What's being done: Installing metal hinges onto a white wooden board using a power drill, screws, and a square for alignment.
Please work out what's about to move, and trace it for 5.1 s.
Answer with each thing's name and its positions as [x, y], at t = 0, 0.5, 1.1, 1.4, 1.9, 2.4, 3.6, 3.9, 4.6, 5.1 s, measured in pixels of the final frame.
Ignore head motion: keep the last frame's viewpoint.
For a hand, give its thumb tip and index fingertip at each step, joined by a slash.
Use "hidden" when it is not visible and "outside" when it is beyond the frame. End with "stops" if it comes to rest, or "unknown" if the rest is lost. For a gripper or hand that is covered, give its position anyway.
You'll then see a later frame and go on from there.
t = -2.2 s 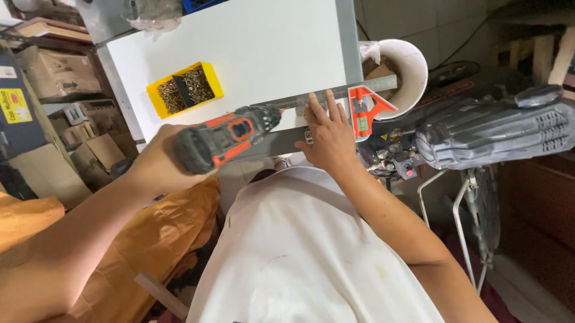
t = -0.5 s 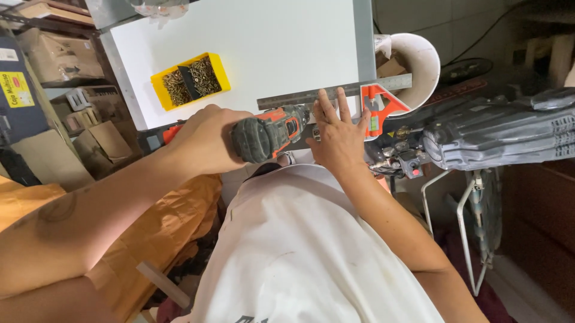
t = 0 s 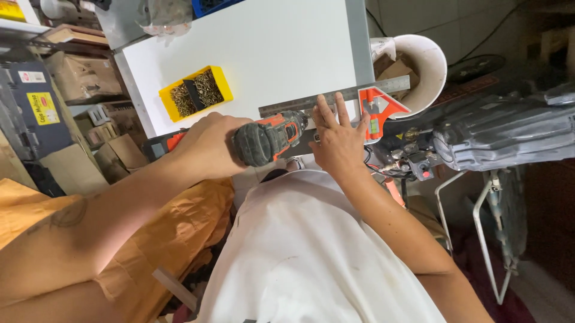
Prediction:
orange and black cordless drill: [253, 142] [257, 140] [258, 138] [258, 139] [258, 139] [259, 138] [269, 140] [268, 138] [264, 143] [258, 127]
left hand: [245, 157]/[253, 154] [249, 154]/[252, 153] [249, 150]/[252, 153] [249, 152]/[253, 154] [248, 152]/[250, 154] [250, 150]/[252, 153] [261, 155]/[266, 145] [261, 153]/[264, 143] [259, 156]/[260, 146] [258, 150]/[250, 150]

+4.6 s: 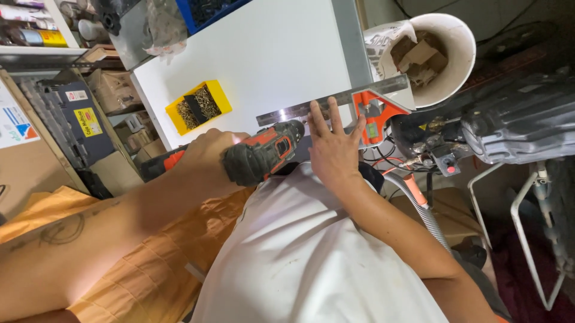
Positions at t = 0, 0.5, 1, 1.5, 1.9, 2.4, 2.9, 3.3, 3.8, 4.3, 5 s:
orange and black cordless drill: [249, 159] [239, 146] [251, 152] [259, 155] [265, 154] [267, 153] [267, 153] [273, 154] [282, 151] [281, 150] [272, 145]
left hand: [243, 173]/[246, 161] [240, 168]/[235, 167] [251, 164]/[251, 157] [256, 168]/[267, 156] [258, 172]/[269, 156] [257, 172]/[269, 156] [260, 169]/[269, 157] [266, 169]/[270, 159] [272, 165]/[275, 157] [272, 167]/[275, 160] [267, 161]/[268, 160]
right hand: [315, 149]/[312, 116] [316, 148]/[311, 116] [316, 147]/[315, 120] [315, 148]/[319, 130] [321, 148]/[326, 138] [321, 148]/[327, 139] [320, 147]/[327, 139] [319, 143]/[320, 121] [316, 140]/[319, 116] [315, 144]/[320, 115] [314, 146]/[322, 126]

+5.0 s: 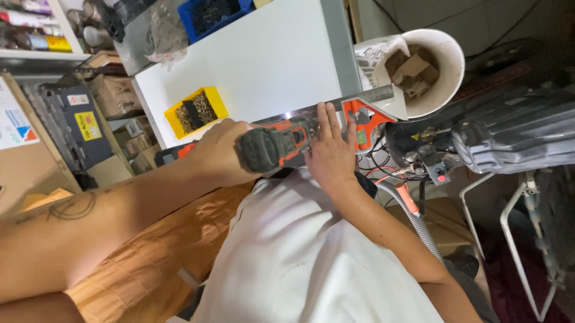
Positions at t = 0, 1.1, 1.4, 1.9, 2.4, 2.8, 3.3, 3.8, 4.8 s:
orange and black cordless drill: [263, 148] [144, 49] [158, 48] [159, 45] [150, 58] stops
orange combination square with steel ruler: [356, 111] [356, 111] [356, 111] [356, 111] [356, 111] [352, 102] [354, 101] [350, 107] [304, 55]
metal cabinet hinge: hidden [315, 129] [315, 129] [315, 129] [315, 129] [315, 129] [315, 129] [315, 129] [283, 120]
left hand: [258, 163]/[260, 162] [149, 61]/[138, 38] [157, 63]/[150, 38] [158, 63]/[152, 31] [256, 126]/[274, 112] [297, 150]/[300, 119] [300, 145]/[304, 119] [306, 152]/[304, 120] [290, 136]/[274, 106]
right hand: [306, 152]/[314, 133] [305, 144]/[306, 116] [302, 142]/[302, 117] [307, 141]/[307, 112] [295, 150]/[305, 108] [323, 121]/[326, 99] [350, 113]/[389, 99] [357, 114]/[361, 110] [311, 55]/[326, 61]

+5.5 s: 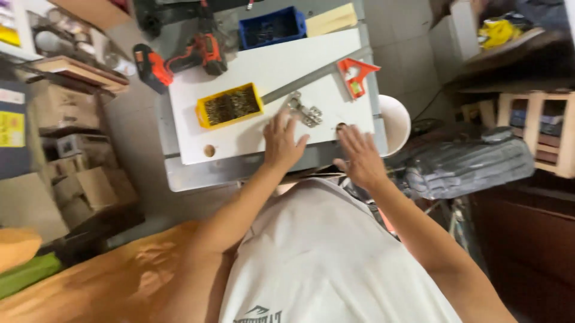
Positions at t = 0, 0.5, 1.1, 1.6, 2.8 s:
left hand: [307, 135]/[297, 113] [274, 179]/[271, 173] [210, 200]/[210, 201] [240, 182]/[227, 155] [164, 146]/[176, 163]
right hand: [342, 152]/[346, 126] [330, 142]/[347, 117] [331, 181]/[350, 165] [273, 193]/[280, 177] [384, 112]/[375, 131]

